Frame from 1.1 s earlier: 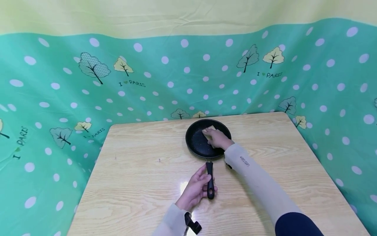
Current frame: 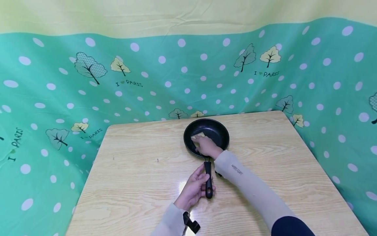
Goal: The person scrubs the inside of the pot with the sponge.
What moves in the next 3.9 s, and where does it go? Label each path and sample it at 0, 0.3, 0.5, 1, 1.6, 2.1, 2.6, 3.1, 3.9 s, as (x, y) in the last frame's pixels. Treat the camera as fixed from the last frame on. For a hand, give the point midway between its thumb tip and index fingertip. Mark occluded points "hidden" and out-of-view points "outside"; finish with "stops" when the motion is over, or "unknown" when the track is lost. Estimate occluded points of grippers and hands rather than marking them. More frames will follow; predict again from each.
yellow sponge: (199, 137) (195, 135) (196, 133) (205, 129) (208, 134) (202, 137) (195, 134) (206, 130) (238, 123)
right hand: (191, 144) (188, 141) (189, 139) (198, 135) (201, 140) (194, 144) (188, 141) (198, 136) (231, 127)

